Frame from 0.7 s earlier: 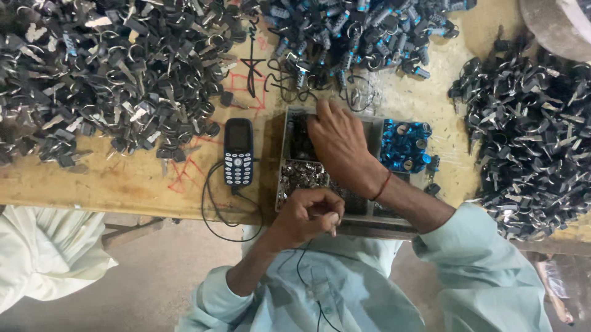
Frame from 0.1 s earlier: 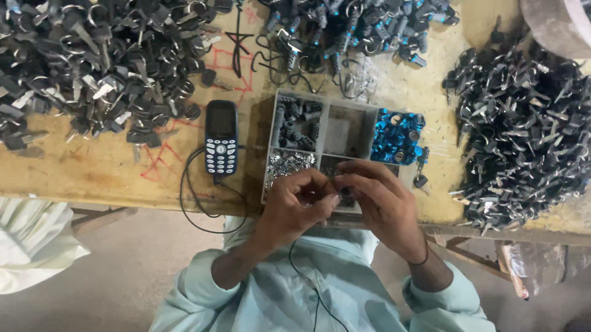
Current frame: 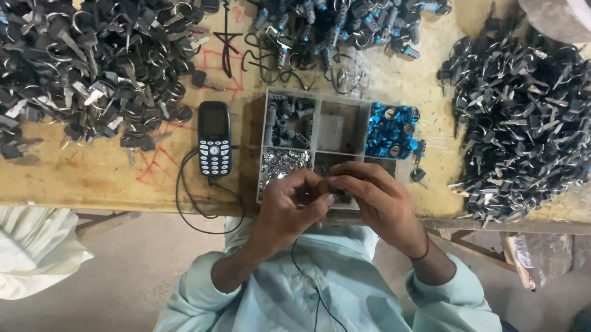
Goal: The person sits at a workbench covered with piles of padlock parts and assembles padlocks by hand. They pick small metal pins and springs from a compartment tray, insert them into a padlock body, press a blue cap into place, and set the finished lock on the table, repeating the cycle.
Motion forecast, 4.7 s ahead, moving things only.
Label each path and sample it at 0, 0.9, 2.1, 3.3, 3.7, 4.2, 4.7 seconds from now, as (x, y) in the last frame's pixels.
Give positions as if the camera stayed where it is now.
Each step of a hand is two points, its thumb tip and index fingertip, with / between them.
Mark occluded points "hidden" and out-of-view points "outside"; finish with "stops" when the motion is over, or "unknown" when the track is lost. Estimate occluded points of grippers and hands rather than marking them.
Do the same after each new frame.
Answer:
grey lock cylinder with blue cap and black keys: (419, 162) (419, 162) (419, 162) (443, 174) (370, 188) hidden hidden
small dark lock cylinder: (334, 187) (333, 191) (352, 201) (362, 201) (351, 206) hidden hidden
left hand: (330, 198)/(326, 194) (331, 196)/(326, 195) (335, 220)/(347, 208) (360, 212)/(367, 197) (342, 218)/(351, 198) (356, 249)/(356, 236) (322, 209)/(317, 197)
right hand: (348, 192)/(337, 180) (362, 207)/(341, 189) (362, 206)/(363, 190) (436, 184)/(448, 174) (368, 206)/(385, 197) (387, 183)/(411, 157) (432, 80)/(435, 73)

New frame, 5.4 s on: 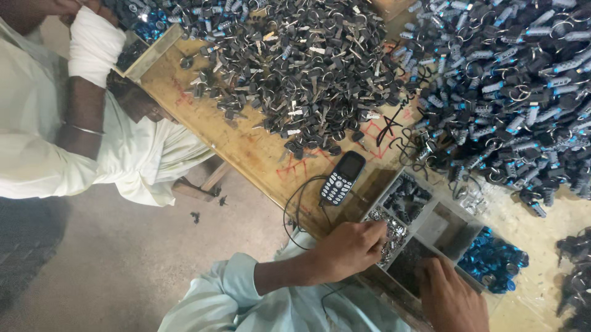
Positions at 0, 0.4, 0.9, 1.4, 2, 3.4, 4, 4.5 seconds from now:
small dark lock cylinder: hidden (427, 274) (447, 281) (446, 280) (447, 276) hidden (433, 296) (434, 299)
left hand: (381, 247)/(380, 240) (416, 274)/(423, 269) (433, 287)/(443, 280) (431, 283)/(443, 275) (430, 282)/(441, 273) (422, 286)/(421, 283) (423, 292)/(428, 293) (426, 291)/(429, 291)
right hand: (422, 276)/(426, 266) (437, 278)/(439, 271) (448, 285)/(451, 278) (443, 285)/(444, 281) (447, 284)/(449, 279) (459, 316)/(469, 307) (439, 303)/(441, 302) (438, 303)/(443, 302)

